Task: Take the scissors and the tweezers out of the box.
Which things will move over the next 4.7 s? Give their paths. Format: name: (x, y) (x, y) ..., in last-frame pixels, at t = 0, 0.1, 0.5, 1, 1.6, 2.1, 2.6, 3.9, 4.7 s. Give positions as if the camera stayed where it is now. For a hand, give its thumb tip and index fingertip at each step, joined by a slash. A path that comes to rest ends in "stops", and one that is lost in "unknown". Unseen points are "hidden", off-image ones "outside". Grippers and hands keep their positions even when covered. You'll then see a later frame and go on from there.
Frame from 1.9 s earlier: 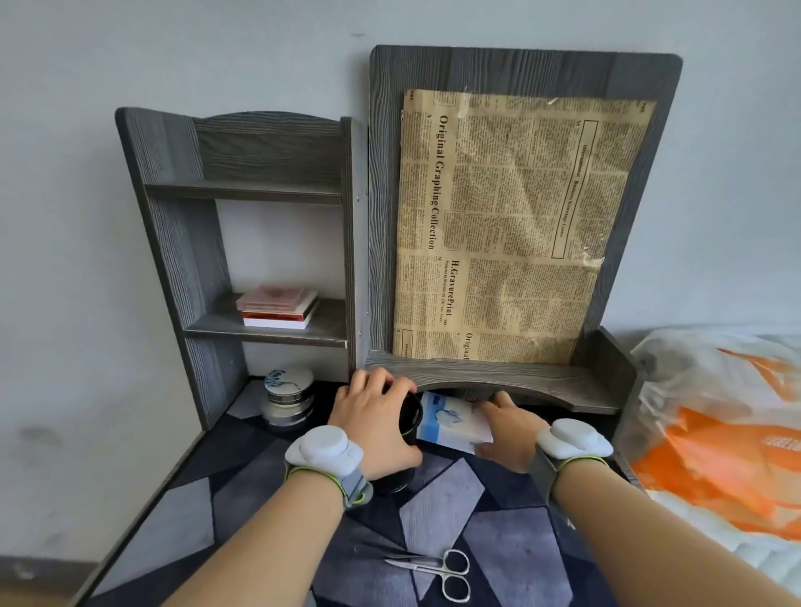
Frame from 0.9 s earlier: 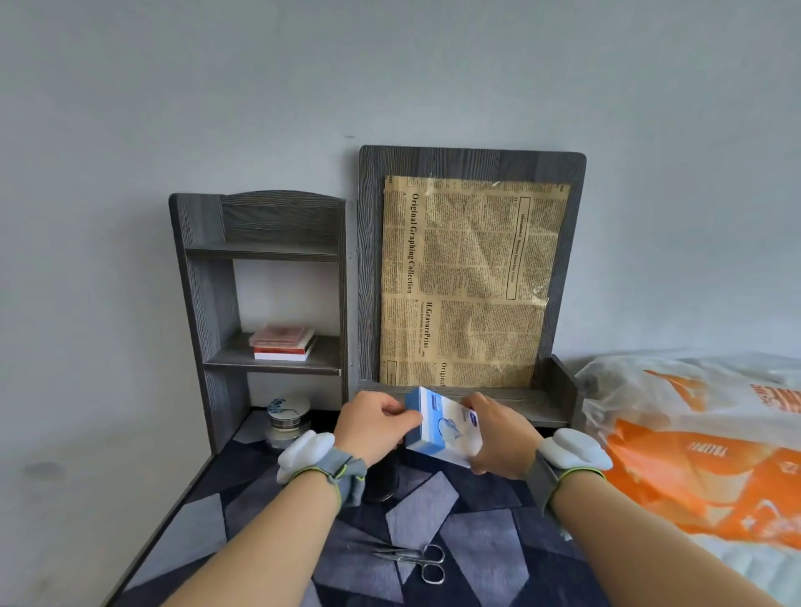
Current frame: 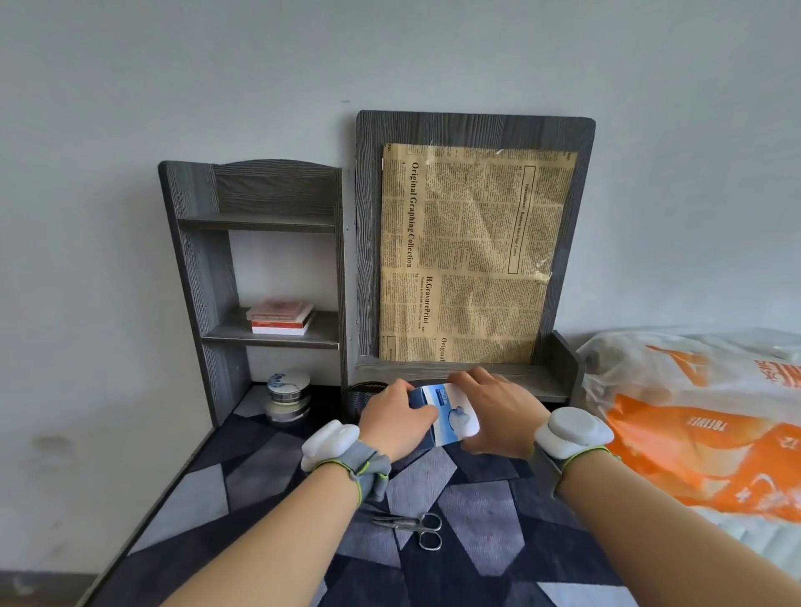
blue and white cardboard box: (444, 413) (445, 417) (443, 431) (450, 437) (455, 432) (456, 447) (466, 462) (468, 447) (468, 447)
small blue and white sachet: hidden hidden hidden hidden hidden hidden (451, 413) (461, 409) (465, 391)
left hand: (436, 408)/(422, 398) (430, 406)/(419, 397) (408, 416)/(414, 402) (433, 425)/(429, 420) (417, 415)/(454, 420) (437, 434)/(446, 432) (445, 398)/(444, 398) (448, 421)/(442, 415) (449, 421)/(445, 418)
right hand: (459, 440)/(450, 378) (458, 443)/(448, 380) (449, 458)/(442, 393) (462, 478)/(459, 413) (460, 465)/(460, 405) (464, 484)/(456, 421) (463, 493)/(444, 431) (440, 390)/(447, 394) (448, 381)/(453, 384)

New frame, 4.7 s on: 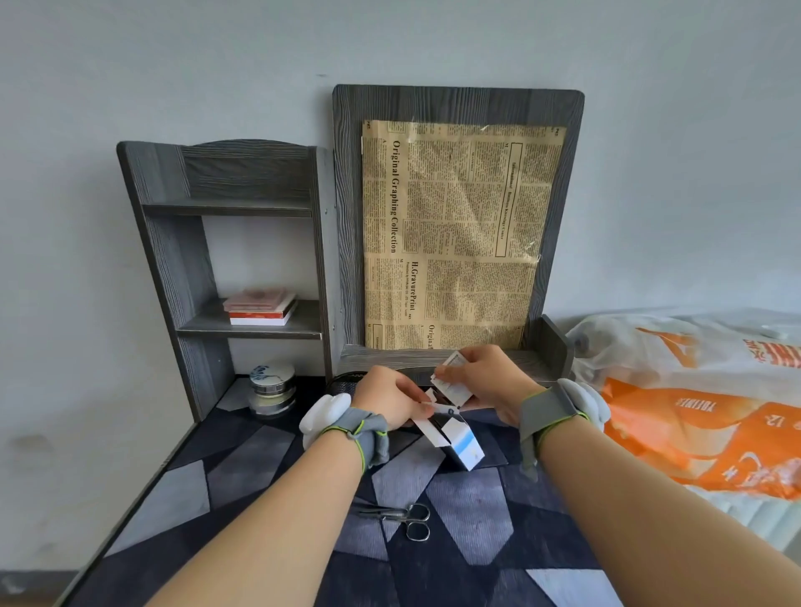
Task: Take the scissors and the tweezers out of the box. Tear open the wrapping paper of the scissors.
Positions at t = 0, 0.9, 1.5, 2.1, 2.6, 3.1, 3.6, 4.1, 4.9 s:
blue and white cardboard box: (459, 443) (459, 443) (459, 443) (462, 404) (468, 415) (508, 416) stops
small blue and white sachet: (452, 379) (474, 440) (486, 480) (486, 480) (486, 480) (484, 481) (448, 460) (438, 446) (422, 436)
left hand: (435, 410)/(432, 408) (421, 379)/(418, 370) (402, 366)/(411, 361) (392, 327)/(386, 329) (365, 347)/(368, 343) (359, 389)/(366, 386) (418, 465)/(427, 436) (424, 428)/(427, 426) (408, 417)/(413, 422)
right hand: (434, 369)/(439, 372) (472, 422)/(446, 410) (456, 469)/(444, 412) (470, 446)/(479, 393) (491, 417)/(483, 392) (476, 490)/(471, 453) (451, 439)/(450, 445) (433, 413)/(432, 425) (423, 416)/(418, 420)

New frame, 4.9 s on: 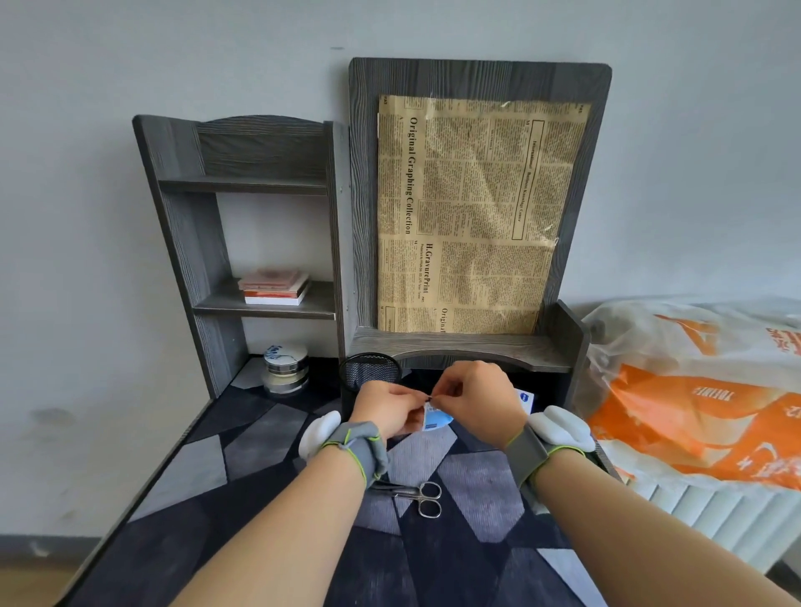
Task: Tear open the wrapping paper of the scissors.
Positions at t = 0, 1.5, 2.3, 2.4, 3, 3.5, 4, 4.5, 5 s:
small blue and white sachet: (436, 417) (445, 403) (439, 415) (438, 414) (437, 416) (437, 420) (435, 427) stops
left hand: (421, 399)/(427, 403) (428, 410)/(440, 400) (430, 414)/(427, 412) (428, 413)/(425, 410) (428, 413)/(424, 411) (425, 418)/(422, 413) (425, 421)/(426, 420) (431, 426)/(427, 422) (425, 423)/(421, 418)
right hand: (437, 397)/(432, 401) (466, 402)/(468, 400) (456, 419)/(455, 417) (444, 402)/(440, 403) (440, 392)/(432, 391) (443, 400)/(437, 403) (443, 423)/(445, 416) (444, 419)/(445, 417) (439, 413)/(438, 415)

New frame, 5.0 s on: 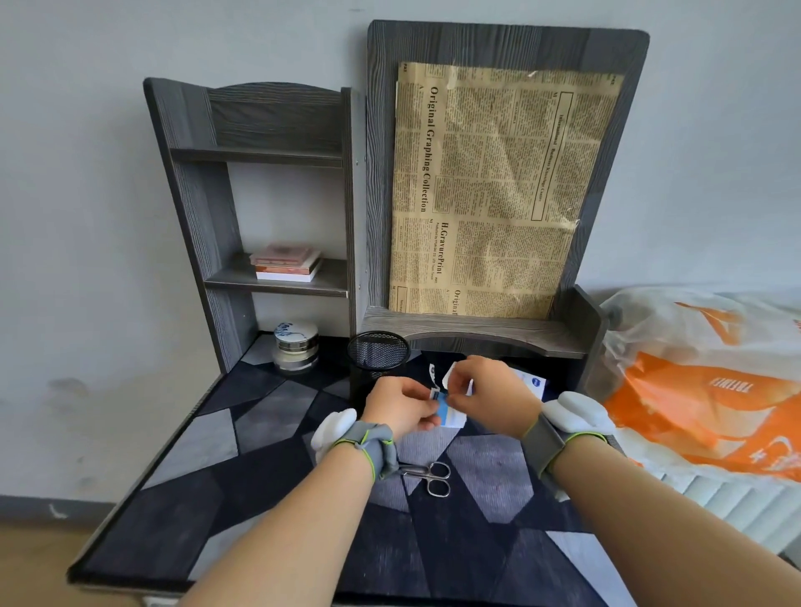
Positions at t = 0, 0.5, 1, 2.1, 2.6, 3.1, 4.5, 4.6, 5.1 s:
small blue and white sachet: (447, 411) (439, 401) (449, 385) (452, 384) (452, 385) (448, 386) (439, 393) stops
left hand: (435, 404)/(431, 398) (435, 401)/(435, 394) (454, 389)/(451, 391) (450, 379)/(453, 382) (450, 383)/(452, 385) (449, 394)/(451, 392) (431, 393)/(432, 389) (431, 393)/(432, 388) (434, 394)/(439, 391)
right hand: (450, 394)/(449, 397) (449, 392)/(443, 396) (464, 387)/(457, 386) (468, 384)/(461, 386) (468, 390)/(464, 390) (447, 383)/(446, 391) (457, 388)/(456, 394) stops

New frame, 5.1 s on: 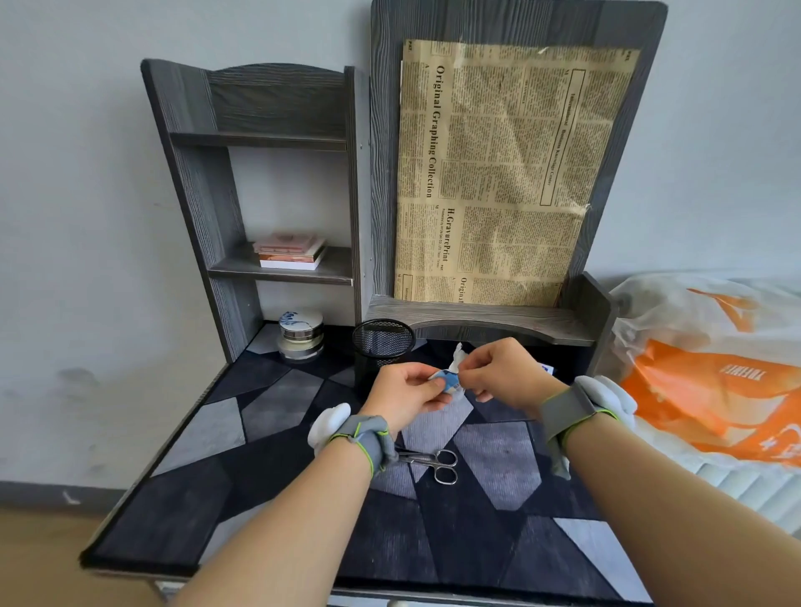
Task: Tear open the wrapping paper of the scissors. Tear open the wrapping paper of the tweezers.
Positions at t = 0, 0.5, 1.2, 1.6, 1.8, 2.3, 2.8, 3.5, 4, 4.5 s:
small blue and white sachet: (446, 383) (437, 390) (383, 424) (353, 419) (352, 417) (349, 416) stops
small white wipe: hidden (463, 373) (460, 368) (469, 390) (468, 396) (477, 399) (482, 404) (468, 397) (458, 395) (460, 370)
small metal scissors: (432, 463) (432, 463) (432, 463) (432, 463) (432, 463) (432, 463) (439, 459) (447, 412) (442, 410) (443, 392)
left hand: (441, 383)/(446, 379) (432, 393)/(433, 389) (374, 424)/(377, 414) (339, 409)/(344, 408) (340, 404)/(343, 397) (419, 442)/(420, 437) (452, 457)/(446, 435) (450, 392)/(442, 396) (447, 380)/(440, 385) (438, 363)/(433, 370)
right hand: (462, 378)/(460, 381) (471, 371)/(473, 375) (474, 367)/(473, 364) (473, 373)/(474, 376) (477, 376)/(476, 376) (482, 380)/(484, 382) (482, 386)/(481, 389) (459, 381)/(458, 391) (454, 384)/(453, 385) (460, 370)/(458, 371)

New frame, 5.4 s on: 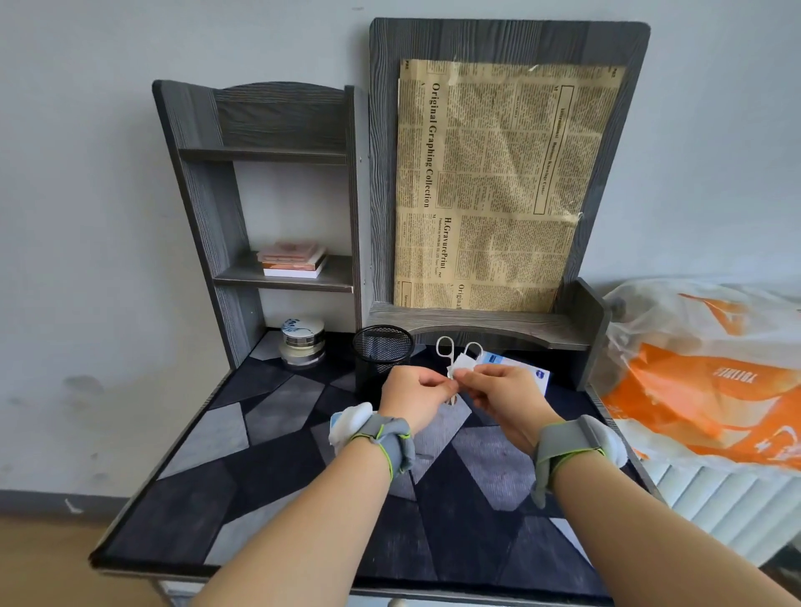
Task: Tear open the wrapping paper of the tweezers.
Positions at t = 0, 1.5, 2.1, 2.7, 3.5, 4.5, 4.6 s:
small metal scissors: (456, 367) (428, 375) (442, 378) (446, 379) (451, 393) (454, 407) (455, 408)
left hand: (459, 380)/(460, 389) (432, 389)/(435, 402) (441, 394)/(443, 403) (445, 394)/(447, 402) (444, 407)/(445, 413) (452, 420)/(449, 424) (451, 421)/(448, 426)
right hand: (452, 373)/(458, 381) (474, 365)/(470, 375) (466, 350)/(452, 362) (479, 340)/(430, 367) (449, 366)/(439, 368) (444, 381)/(446, 390) (443, 390)/(447, 392)

